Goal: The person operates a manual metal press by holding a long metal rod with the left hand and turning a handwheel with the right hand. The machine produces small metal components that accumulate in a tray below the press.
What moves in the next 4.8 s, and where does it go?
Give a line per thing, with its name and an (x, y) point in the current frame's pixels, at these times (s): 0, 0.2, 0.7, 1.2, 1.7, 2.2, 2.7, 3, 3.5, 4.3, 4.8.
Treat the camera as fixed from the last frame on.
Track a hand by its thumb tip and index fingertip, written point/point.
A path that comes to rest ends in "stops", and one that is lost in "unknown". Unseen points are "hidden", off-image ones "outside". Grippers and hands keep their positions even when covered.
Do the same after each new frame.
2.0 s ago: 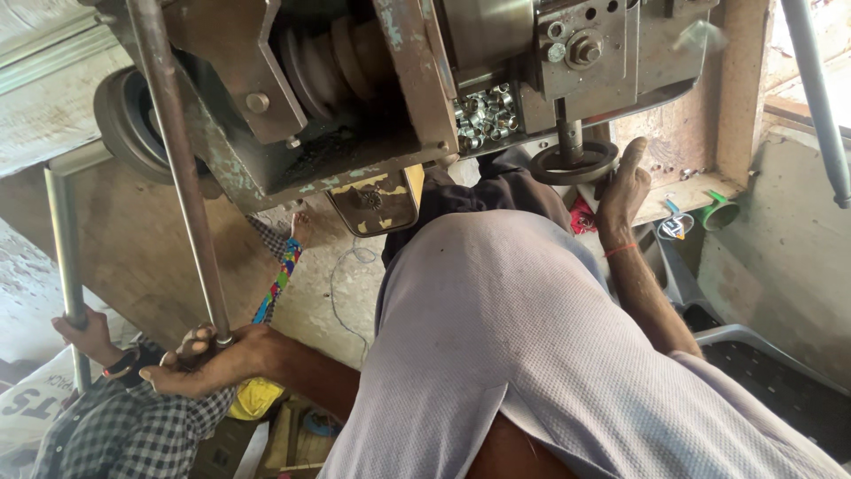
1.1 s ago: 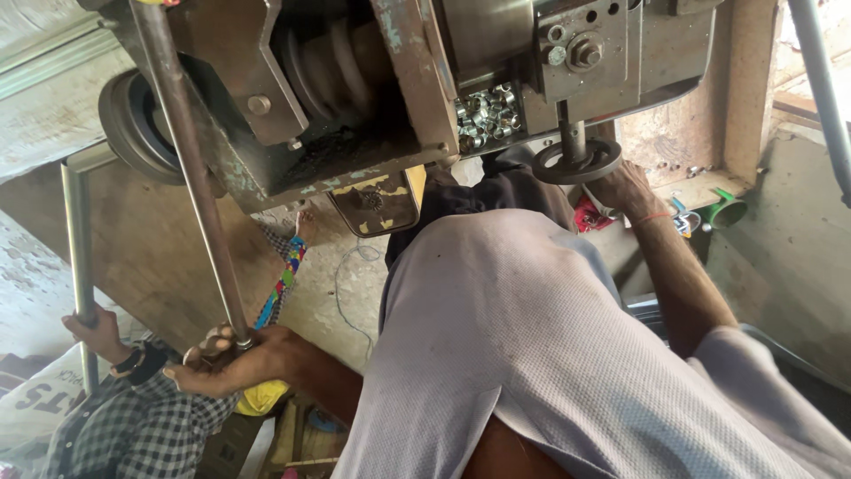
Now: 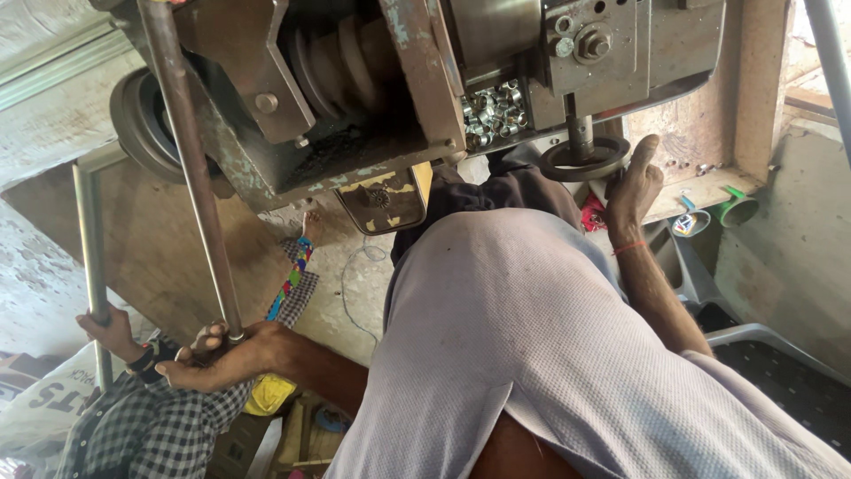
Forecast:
right hand: (654, 141)/(613, 180) (650, 151)/(615, 188) (595, 175)/(581, 172) (552, 188)/(550, 176) (560, 173)/(561, 182) (660, 141)/(620, 182) (587, 166)/(583, 158) (555, 182)/(557, 186) (587, 173)/(578, 166) (660, 137)/(616, 176) (581, 169)/(579, 162)

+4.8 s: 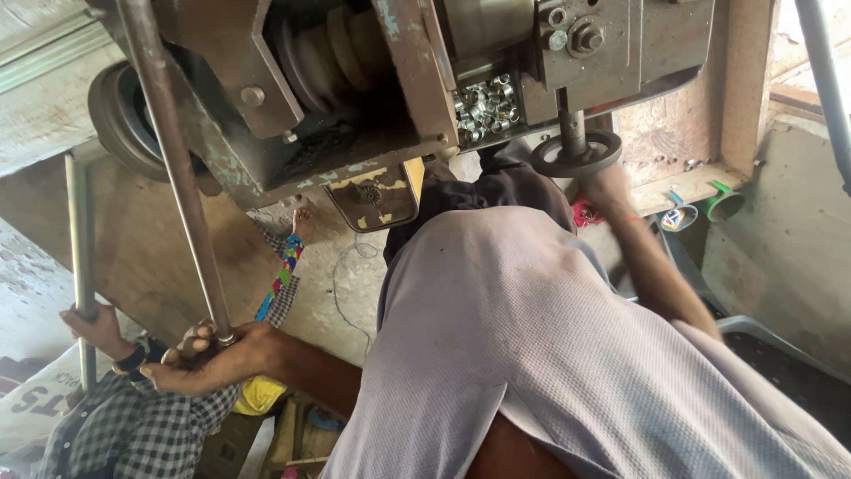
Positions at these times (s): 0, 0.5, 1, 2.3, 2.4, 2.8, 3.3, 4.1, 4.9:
right hand: (575, 166)/(573, 159) (567, 158)/(565, 153) (561, 168)/(558, 163) (588, 169)/(581, 170) (555, 184)/(555, 192) (555, 177)/(549, 165) (552, 171)/(543, 184) (545, 169)/(547, 176) (558, 180)/(553, 172)

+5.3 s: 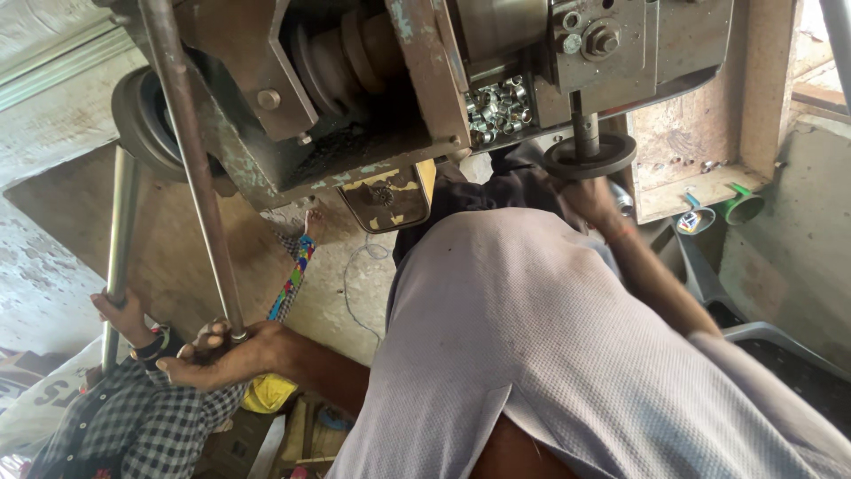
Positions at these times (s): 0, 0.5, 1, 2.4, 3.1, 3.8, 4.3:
left hand: (159, 367)/(190, 351) (162, 365)/(192, 349) (164, 367)/(193, 349) (161, 369)/(189, 354) (162, 364)/(188, 352) (178, 372)/(207, 350) (161, 366)/(193, 355)
right hand: (559, 175)/(561, 171) (656, 138)/(615, 176) (551, 171)/(552, 176) (617, 157)/(591, 182) (554, 170)/(556, 178) (580, 164)/(572, 158) (571, 174)/(573, 166)

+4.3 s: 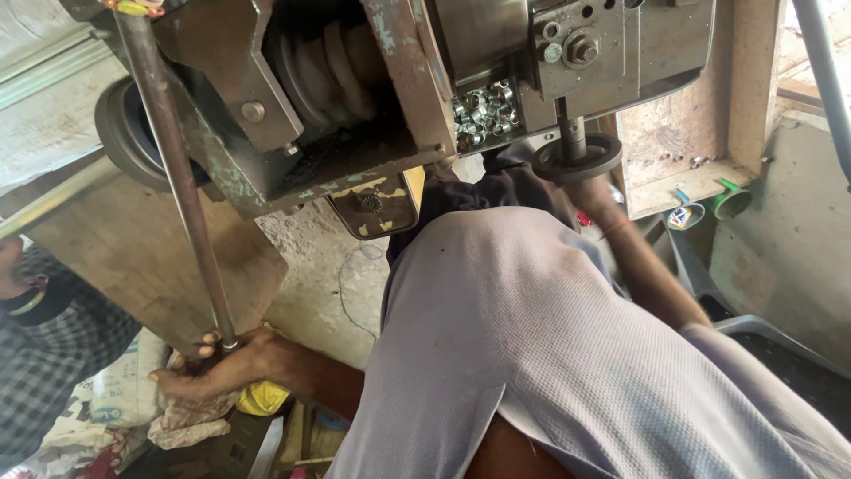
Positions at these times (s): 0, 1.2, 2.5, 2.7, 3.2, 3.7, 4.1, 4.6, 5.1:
right hand: (559, 173)/(562, 165) (598, 160)/(591, 153) (645, 146)/(601, 159) (650, 133)/(609, 170) (553, 165)/(554, 166) (561, 162)/(554, 157) (587, 158)/(584, 144) (643, 144)/(599, 157) (611, 147)/(587, 181)

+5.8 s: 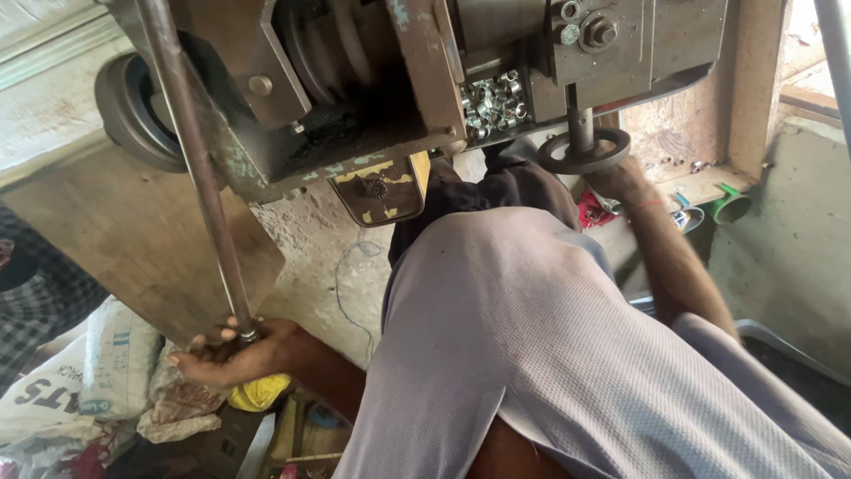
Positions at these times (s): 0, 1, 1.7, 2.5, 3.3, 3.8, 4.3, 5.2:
left hand: (198, 350)/(171, 350) (157, 362)/(177, 343) (155, 359)/(175, 344) (154, 359)/(182, 348) (153, 362)/(182, 346) (153, 363)/(177, 348) (176, 365)/(197, 346) (159, 358)/(186, 343)
right hand: (565, 157)/(558, 148) (663, 135)/(610, 153) (580, 155)/(576, 148) (592, 166)/(585, 155) (671, 132)/(630, 174) (596, 153)/(595, 151) (578, 158)/(572, 151) (662, 139)/(615, 154)

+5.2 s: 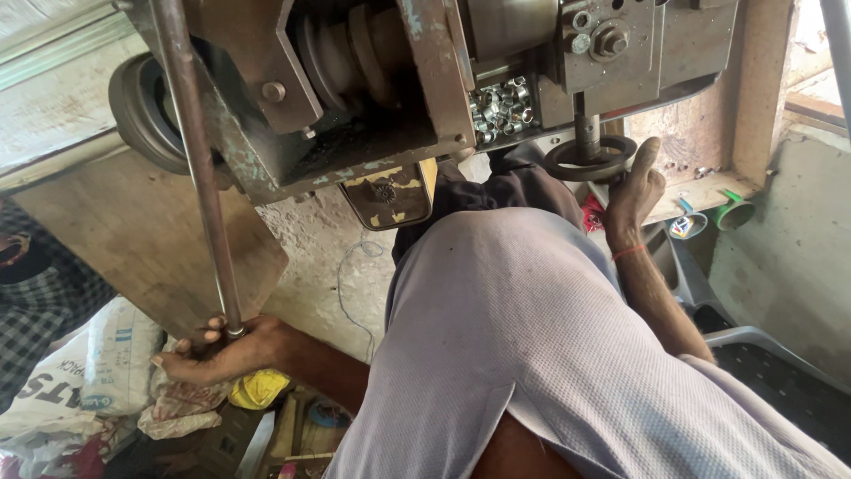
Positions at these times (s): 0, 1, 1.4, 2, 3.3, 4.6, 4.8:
right hand: (660, 148)/(613, 162) (564, 192)/(566, 196) (557, 179)/(557, 177) (637, 158)/(601, 159) (574, 160)/(566, 155) (626, 156)/(601, 185) (545, 176)/(541, 166)

